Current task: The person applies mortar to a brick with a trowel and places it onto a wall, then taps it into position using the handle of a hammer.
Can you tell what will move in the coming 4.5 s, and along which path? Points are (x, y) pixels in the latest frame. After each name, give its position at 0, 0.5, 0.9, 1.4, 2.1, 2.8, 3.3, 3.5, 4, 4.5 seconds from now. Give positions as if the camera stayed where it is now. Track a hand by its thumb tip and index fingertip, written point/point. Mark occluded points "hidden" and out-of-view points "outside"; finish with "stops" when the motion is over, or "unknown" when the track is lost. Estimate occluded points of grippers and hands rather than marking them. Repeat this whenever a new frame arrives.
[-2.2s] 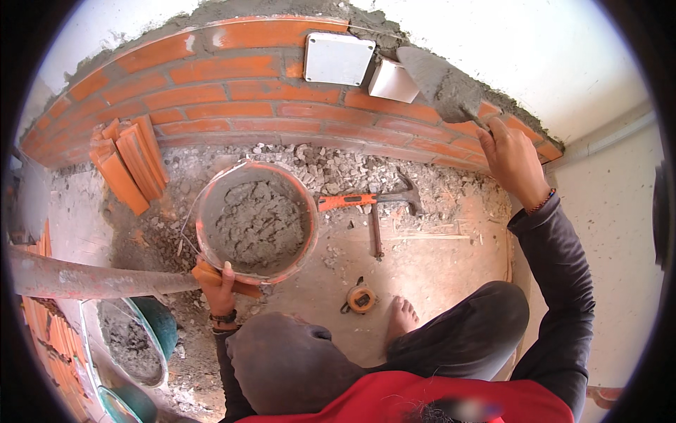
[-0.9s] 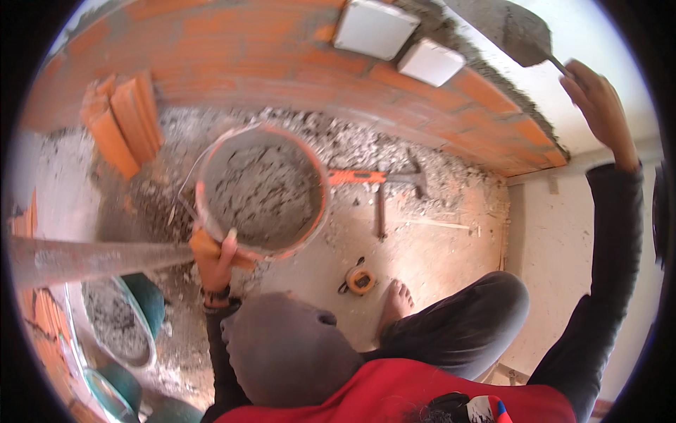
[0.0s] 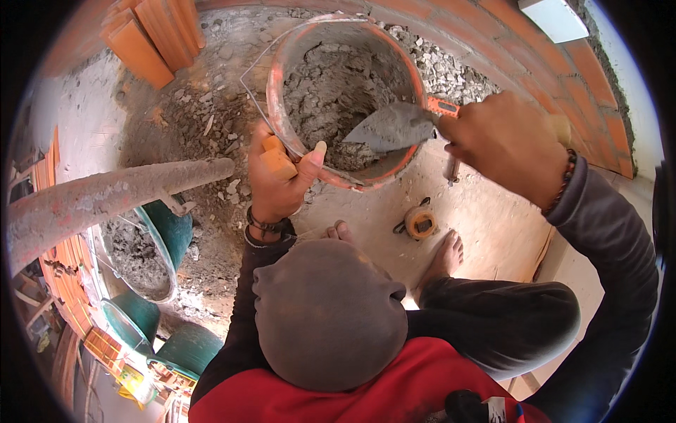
steel trowel with wooden handle: (404, 126) (419, 137) (391, 144) (397, 125) (580, 107) (587, 79) (570, 94) (575, 85) (572, 77) (594, 114)
notched orange brick piece: (278, 159) (288, 157) (274, 155) (268, 163) (229, 179) (174, 210) (159, 241) (133, 292) (490, 275) (568, 300)
left hand: (322, 148)/(291, 132) (335, 149)/(301, 128) (318, 165)/(283, 123) (306, 175)/(282, 131) (243, 162)/(223, 144) (201, 190)/(186, 184) (198, 224)/(174, 215) (155, 215)/(97, 199) (533, 184)/(514, 26) (580, 241)/(608, 131)
right hand: (470, 136)/(469, 130) (475, 112)/(465, 104) (448, 150)/(436, 137) (434, 159)/(429, 147) (576, 146)/(578, 147) (583, 124)/(577, 137) (565, 139)/(556, 149) (571, 133)/(557, 140) (572, 124)/(567, 128) (593, 157)/(587, 164)

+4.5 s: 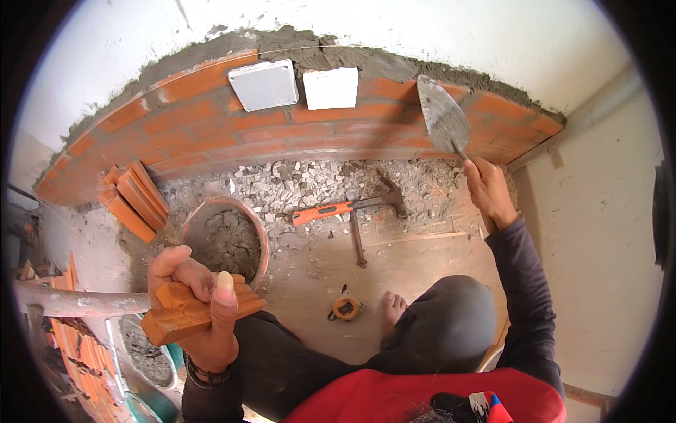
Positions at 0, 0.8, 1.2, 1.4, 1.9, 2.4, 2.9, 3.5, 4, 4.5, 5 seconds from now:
steel trowel with wooden handle: (446, 122) (430, 84) (450, 84) (443, 86) (451, 108) (430, 106) (399, 116) (381, 112) (385, 111) (381, 71) (381, 68)
notched orange brick piece: (201, 309) (198, 314) (198, 316) (200, 312) (204, 303) (211, 287) (211, 282) (209, 284) (201, 291) (197, 297) (188, 299)
left hand: (219, 287)/(182, 247) (251, 294)/(197, 246) (249, 292)/(194, 247) (255, 287)/(200, 242) (231, 279)/(198, 237) (219, 260)/(193, 228) (211, 251)/(189, 225) (212, 253)/(184, 227) (214, 263)/(185, 236) (237, 270)/(193, 233) (235, 274)/(188, 234)
right hand: (466, 162)/(470, 172) (468, 83)/(488, 106) (489, 85)/(509, 109) (481, 88)/(500, 111) (487, 128)/(496, 152) (444, 145)/(447, 150) (414, 162)/(422, 164) (394, 156)/(400, 158) (421, 149)/(420, 153) (417, 62)/(434, 75) (415, 56)/(439, 69)

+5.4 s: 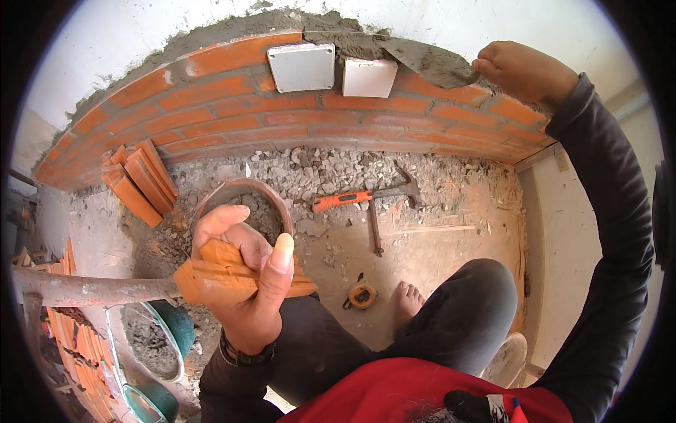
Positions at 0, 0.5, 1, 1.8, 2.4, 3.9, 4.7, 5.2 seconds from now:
steel trowel with wooden handle: (440, 66) (453, 68) (455, 67) (441, 92) (455, 117) (421, 71) (428, 64) (446, 66)
notched orange brick piece: (237, 277) (245, 271) (250, 273) (252, 267) (253, 265) (237, 270) (234, 270) (223, 280)
left hand: (277, 251)/(240, 207) (298, 243)/(248, 199) (294, 247)/(250, 200) (278, 239)/(247, 197) (269, 235)/(241, 197) (292, 246)/(254, 201) (289, 250)/(251, 202) (284, 253)/(234, 211)
right hand: (478, 60)/(492, 76) (485, 60)/(501, 75) (483, 65)/(495, 65) (458, 139)/(466, 138) (459, 158)/(460, 159) (458, 68)/(479, 89) (470, 60)/(487, 77) (487, 75)/(498, 93)

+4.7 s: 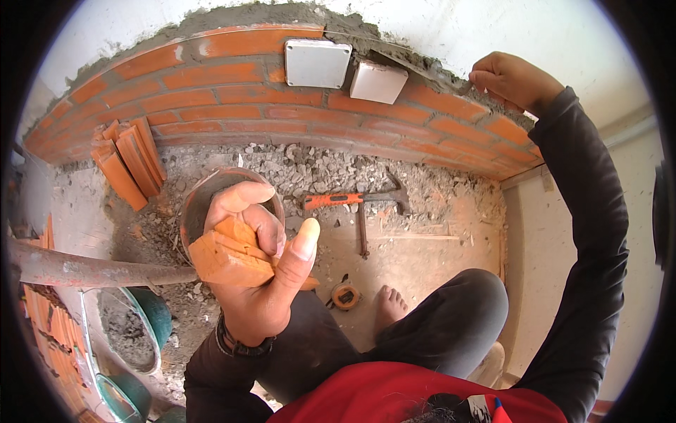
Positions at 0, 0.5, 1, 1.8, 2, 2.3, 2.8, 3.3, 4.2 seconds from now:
steel trowel with wooden handle: (435, 76) (450, 80) (415, 112) (377, 114) (445, 73) (437, 65) (348, 134) (336, 117) (423, 95)
notched orange brick piece: (239, 257) (226, 267) (207, 288) (185, 295) (187, 292) (192, 295) (188, 304) (184, 313) (187, 292)
left hand: (297, 240)/(264, 186) (293, 242)/(245, 193) (242, 254)/(186, 210) (177, 279)/(138, 234) (185, 275)/(144, 227) (203, 278)/(157, 222) (187, 283)/(147, 229) (163, 304)/(127, 251) (179, 278)/(143, 228)
right hand: (475, 78)/(488, 95) (488, 93)/(496, 111) (464, 132)/(469, 135) (432, 160)/(433, 146) (481, 115)/(487, 106) (475, 103)/(484, 97) (375, 171)/(374, 191) (343, 154)/(339, 171) (452, 145)/(461, 141)

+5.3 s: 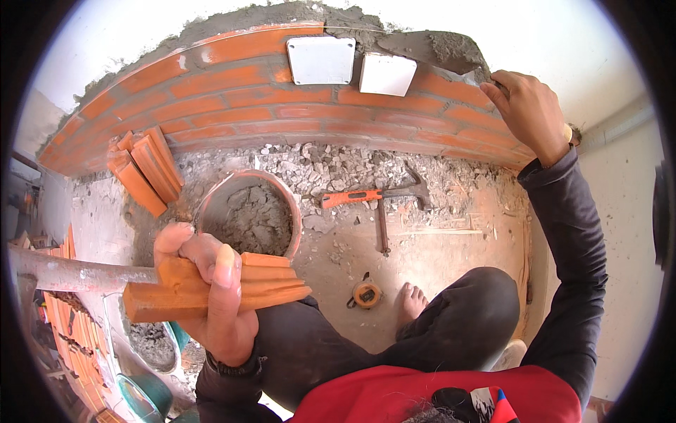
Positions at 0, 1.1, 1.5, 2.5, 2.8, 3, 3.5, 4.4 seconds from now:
steel trowel with wooden handle: (448, 52) (429, 24) (429, 20) (429, 26) (430, 29) (428, 31) (430, 33) (355, 138)
notched orange brick piece: (214, 288) (212, 288) (212, 287) (214, 281) (212, 282) (214, 283) (213, 289) (192, 301)
left hand: (223, 267)/(183, 218) (238, 261)/(191, 219) (230, 265)/(194, 216) (247, 253)/(196, 216) (246, 253)/(194, 215) (249, 254)/(197, 217) (248, 260)/(191, 222) (212, 267)/(164, 228)
right hand: (487, 84)/(497, 85) (475, 47)/(485, 43) (474, 46)/(485, 44) (471, 56)/(485, 55) (469, 67)/(481, 64) (463, 71)/(475, 66) (461, 75)/(476, 70) (393, 168)/(403, 149)

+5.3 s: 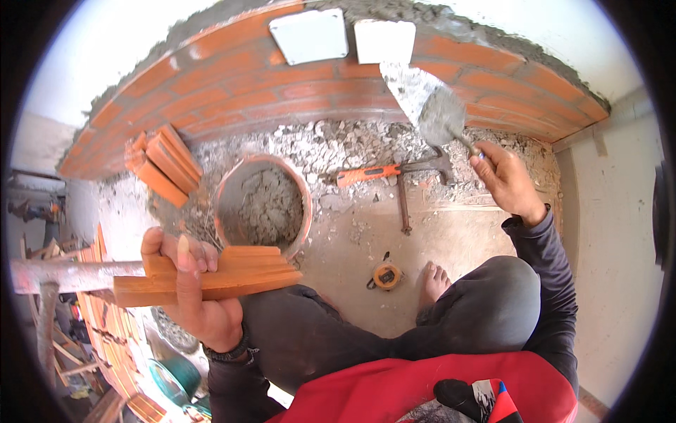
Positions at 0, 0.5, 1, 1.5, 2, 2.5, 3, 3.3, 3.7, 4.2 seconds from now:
steel trowel with wooden handle: (431, 108) (467, 24) (468, 43) (472, 54) (473, 59) (455, 24) (477, 29) (465, 27) (477, 30) (490, 49)
notched orange brick piece: (208, 276) (224, 264) (219, 265) (224, 258) (224, 259) (222, 265) (212, 268) (218, 265) (223, 262) (228, 257)
left hand: (183, 258)/(159, 221) (204, 242)/(174, 204) (200, 243)/(174, 209) (202, 231)/(177, 201) (205, 233)/(179, 200) (215, 246)/(183, 202) (209, 255)/(178, 209) (211, 248)/(181, 205) (213, 248)/(183, 203) (214, 234)/(188, 193)
right hand: (473, 164)/(474, 156) (510, 73)/(515, 61) (503, 99)/(510, 88) (502, 105)/(507, 102) (503, 114)/(510, 104) (498, 78)/(505, 68) (512, 92)/(523, 82) (496, 80)/(507, 74) (499, 83)/(508, 77) (516, 100)/(523, 95)

